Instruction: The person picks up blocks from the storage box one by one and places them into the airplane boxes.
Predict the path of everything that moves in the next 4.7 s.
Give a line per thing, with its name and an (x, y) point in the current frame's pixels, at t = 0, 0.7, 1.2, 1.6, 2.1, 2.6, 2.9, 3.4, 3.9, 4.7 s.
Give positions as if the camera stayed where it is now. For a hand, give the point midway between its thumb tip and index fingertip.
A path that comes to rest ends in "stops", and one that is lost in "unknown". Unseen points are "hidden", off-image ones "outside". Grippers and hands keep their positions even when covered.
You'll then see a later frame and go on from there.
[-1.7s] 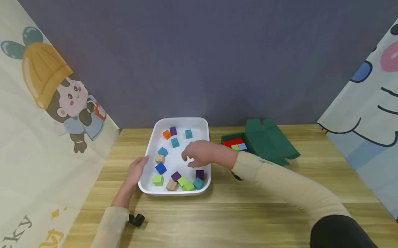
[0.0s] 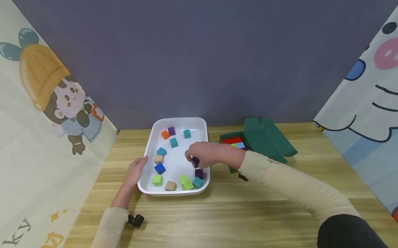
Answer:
dark purple block: (195, 162) (239, 153) (239, 156) (239, 156) stops
right hand: (197, 168) (241, 156) (243, 158) (242, 159) (241, 160) (240, 160) (239, 160) (211, 156) (161, 172) (159, 173)

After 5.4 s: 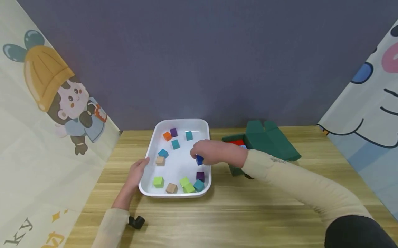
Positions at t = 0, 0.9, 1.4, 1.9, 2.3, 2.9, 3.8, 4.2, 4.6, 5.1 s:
dark blue block: (200, 160) (248, 154) (249, 157) (248, 159) stops
right hand: (201, 164) (251, 156) (251, 160) (250, 160) (250, 161) (248, 160) (172, 144) (172, 144) (173, 146) (178, 142)

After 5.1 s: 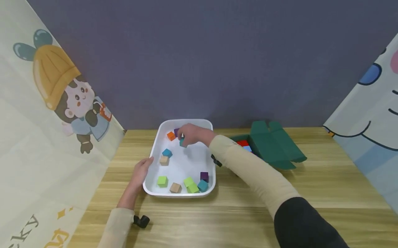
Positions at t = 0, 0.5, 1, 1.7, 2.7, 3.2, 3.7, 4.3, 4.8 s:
teal block: (182, 142) (221, 141) (235, 142) (232, 141) stops
right hand: (183, 142) (221, 143) (235, 143) (232, 143) (231, 145) (216, 149) (172, 160) (159, 164) (166, 163)

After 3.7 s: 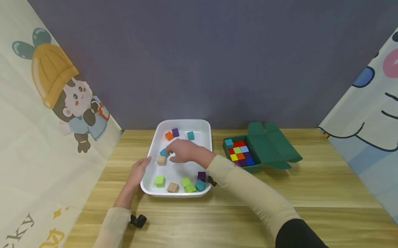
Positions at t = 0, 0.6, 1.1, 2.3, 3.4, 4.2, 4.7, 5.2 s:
plain wooden block: (162, 161) (163, 162) (165, 163) (239, 140) (235, 141) stops
right hand: (169, 159) (157, 163) (163, 162) (238, 142) (235, 142) (235, 144) (215, 151) (183, 184)

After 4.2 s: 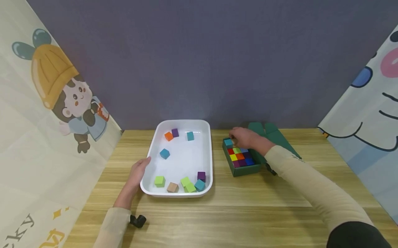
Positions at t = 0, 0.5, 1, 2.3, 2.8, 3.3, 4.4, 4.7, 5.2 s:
plain wooden block: (173, 187) (173, 187) (173, 187) (188, 172) (229, 150) (242, 139) stops
right hand: (235, 144) (215, 151) (183, 184) (189, 176) (230, 154) (242, 142) stops

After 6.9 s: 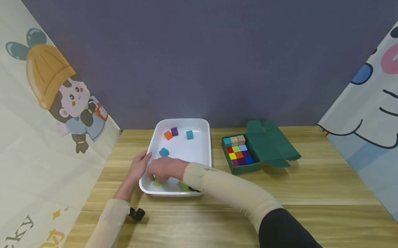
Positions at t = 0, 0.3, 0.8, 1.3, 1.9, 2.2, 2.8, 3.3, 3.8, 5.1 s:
lime green block: (157, 183) (157, 183) (160, 179) (175, 165) (217, 152) (230, 149) stops
right hand: (157, 183) (157, 184) (160, 180) (176, 167) (218, 155) (232, 151) (232, 146) (232, 147) (231, 148) (180, 186)

